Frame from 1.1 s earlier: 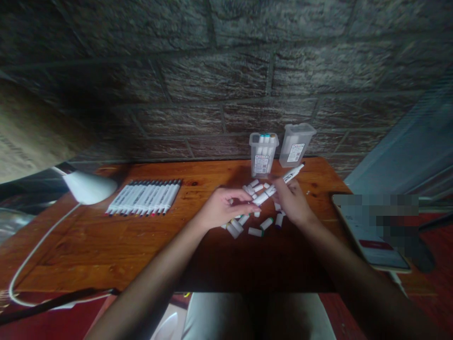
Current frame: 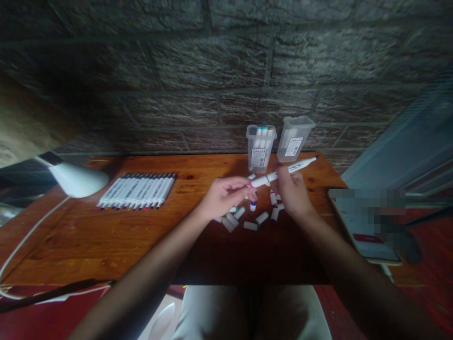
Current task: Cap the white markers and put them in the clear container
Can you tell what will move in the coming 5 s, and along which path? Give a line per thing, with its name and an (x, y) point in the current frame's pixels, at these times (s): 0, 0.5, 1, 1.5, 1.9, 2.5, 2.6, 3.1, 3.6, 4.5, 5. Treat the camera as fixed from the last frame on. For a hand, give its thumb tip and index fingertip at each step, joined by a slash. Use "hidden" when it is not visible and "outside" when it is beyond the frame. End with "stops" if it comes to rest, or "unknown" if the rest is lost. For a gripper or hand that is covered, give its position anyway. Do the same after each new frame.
white marker with pink ends: (287, 171) (282, 170) (284, 171) (282, 174) (283, 173) (281, 178) (281, 179) (279, 175) (249, 172) (208, 139) (212, 134)
white cap with pink end: (259, 182) (252, 179) (252, 179) (255, 185) (254, 182) (257, 191) (256, 191) (252, 178) (223, 167) (184, 149) (191, 149)
left hand: (257, 194)/(256, 194) (248, 182)/(251, 177) (249, 189)/(249, 177) (252, 194)/(254, 184) (250, 192)/(252, 180) (252, 201)/(257, 188) (253, 202)/(256, 189) (244, 180)/(247, 171) (218, 157)/(224, 167) (175, 141)/(187, 152) (184, 145)/(194, 151)
right hand: (272, 163)/(280, 184) (269, 162)/(275, 186) (278, 159)/(280, 183) (274, 162)/(281, 184) (274, 160)/(279, 182) (274, 167)/(282, 184) (274, 168)/(282, 183) (268, 163)/(272, 183) (257, 182)/(255, 180) (225, 189)/(227, 190) (235, 187)/(238, 189)

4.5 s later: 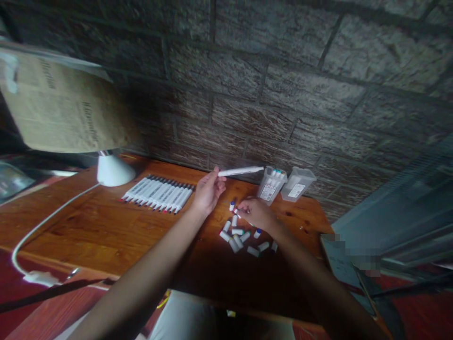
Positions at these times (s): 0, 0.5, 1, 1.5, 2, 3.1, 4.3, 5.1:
white marker with pink ends: (241, 171) (246, 169) (265, 190) (268, 193) (268, 197) (265, 208) (263, 217) (257, 199)
white cap with pink end: (222, 174) (227, 175) (248, 189) (252, 192) (251, 195) (248, 205) (247, 214) (246, 187)
white cap with pink end: hidden (253, 211) (300, 192) (295, 196) (292, 200) (284, 213) (276, 220) (268, 211)
left hand: (220, 167)/(221, 175) (226, 172)/(227, 176) (246, 192)/(246, 187) (250, 196)/(250, 189) (250, 199)/(250, 191) (258, 200)/(254, 209) (261, 218)/(259, 219) (245, 185)/(249, 183)
right hand: (238, 211)/(238, 213) (247, 212)/(249, 215) (302, 196)/(301, 192) (299, 196)/(299, 197) (293, 198)/(293, 199) (283, 202)/(283, 213) (277, 204)/(279, 226) (271, 212)/(266, 215)

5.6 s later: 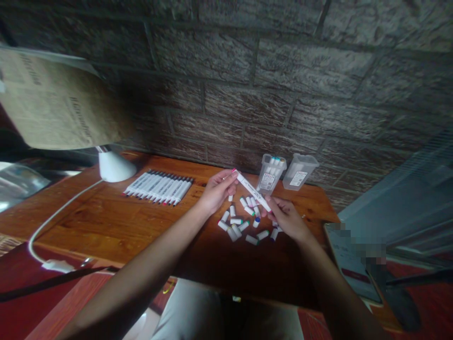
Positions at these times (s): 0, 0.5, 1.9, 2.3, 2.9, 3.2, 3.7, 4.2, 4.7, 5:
white marker with pink ends: (253, 191) (256, 200) (295, 137) (281, 147) (270, 165) stops
white cap with pink end: (240, 177) (244, 182) (313, 125) (292, 136) (275, 154) (274, 156) (276, 157) (276, 158) (274, 154) (271, 154)
white cap with pink end: (267, 207) (269, 221) (276, 148) (271, 157) hidden hidden hidden hidden hidden hidden
left hand: (238, 175)/(239, 176) (244, 180)/(244, 182) (232, 176)/(233, 183) (235, 180)/(236, 187) (236, 181)/(236, 187) (236, 181)/(236, 189) (237, 182)/(237, 189) (233, 180)/(234, 180) stops
right hand: (266, 197)/(264, 216) (260, 208)/(255, 213) (298, 130)/(302, 129) (282, 142)/(287, 137) (272, 159)/(270, 155) (274, 157)/(270, 156) (277, 163)/(275, 164) (278, 162)/(274, 162) (273, 157)/(272, 166) (277, 161)/(273, 164)

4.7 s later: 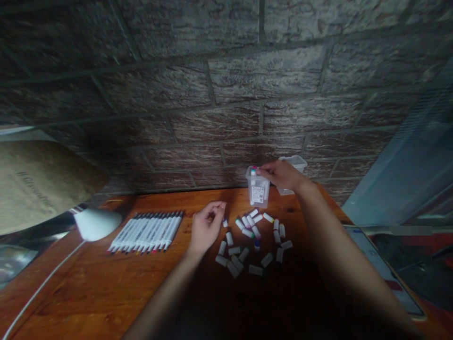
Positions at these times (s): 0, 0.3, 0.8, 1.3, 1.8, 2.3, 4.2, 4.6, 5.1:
white marker with gray neck: (174, 231) (174, 231) (174, 231) (174, 231) (174, 231) (174, 231) (203, 226) (209, 219) (215, 222)
left hand: (223, 209)/(225, 208) (222, 208)/(224, 208) (222, 209)/(224, 210) (223, 208)/(224, 209) (223, 208)/(225, 209) (223, 208)/(224, 209) (208, 219)/(207, 215) (210, 208)/(212, 203) (214, 212)/(217, 199)
right hand: (256, 172)/(259, 179) (261, 176)/(259, 178) (262, 175)/(258, 176) (271, 179)/(262, 176) (265, 186)/(259, 180) (265, 186)/(261, 178) (255, 216)/(260, 226) (249, 228)/(249, 233) (249, 233)/(247, 234)

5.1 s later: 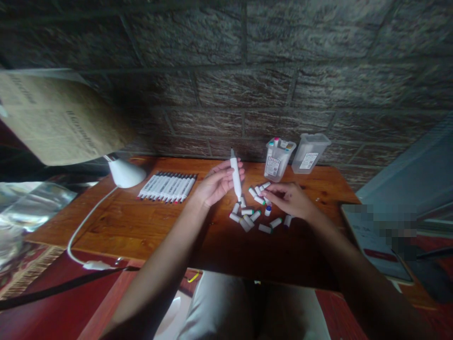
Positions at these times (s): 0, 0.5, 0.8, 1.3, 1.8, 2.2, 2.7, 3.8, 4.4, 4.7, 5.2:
white marker with gray neck: (236, 178) (256, 181) (256, 181) (256, 184) (265, 180) (282, 172) (291, 170) (259, 201) (255, 206) (255, 205) (262, 205)
white cap with green end: (247, 212) (247, 212) (247, 212) (247, 212) (247, 212) (247, 212) (247, 212) (241, 171) (244, 174) stops
left hand: (234, 171)/(238, 160) (254, 185)/(253, 173) (255, 186)/(250, 174) (252, 181)/(250, 171) (250, 173)/(248, 173) (260, 202)/(261, 204) (252, 210)/(253, 208) (239, 168)/(241, 165) stops
right hand: (264, 194)/(261, 197) (262, 190)/(260, 189) (257, 195)/(255, 192) (256, 197)/(254, 194) (262, 191)/(261, 190) (272, 180)/(272, 179) (281, 173)/(282, 179) (256, 211)/(250, 205) (252, 210)/(248, 210) (253, 206)/(246, 206) (258, 199)/(251, 202)

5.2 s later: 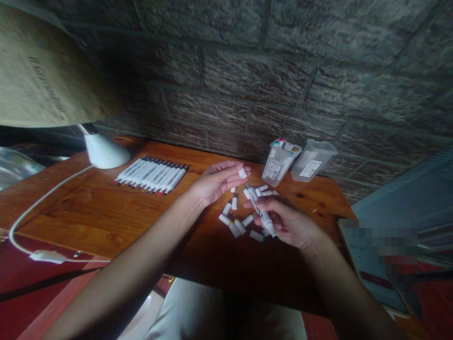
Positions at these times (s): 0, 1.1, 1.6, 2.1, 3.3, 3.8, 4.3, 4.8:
white marker with gray neck: (263, 213) (283, 187) (291, 184) (286, 190) (301, 181) (305, 178) stops
white cap with green end: (243, 173) (240, 170) (242, 176) (241, 179) (246, 201) (247, 202) hidden hidden
left hand: (241, 167)/(244, 165) (238, 165)/(239, 164) (244, 167)/(241, 168) (248, 166)/(242, 179) (252, 210)/(254, 209) (251, 198)/(252, 187) (264, 232)/(263, 226) unknown
right hand: (255, 204)/(247, 206) (273, 186)/(274, 186) (279, 181)/(278, 174) (268, 189)/(267, 180) (287, 173)/(283, 181) (293, 171)/(287, 181) (295, 169)/(287, 176) (295, 169)/(288, 177)

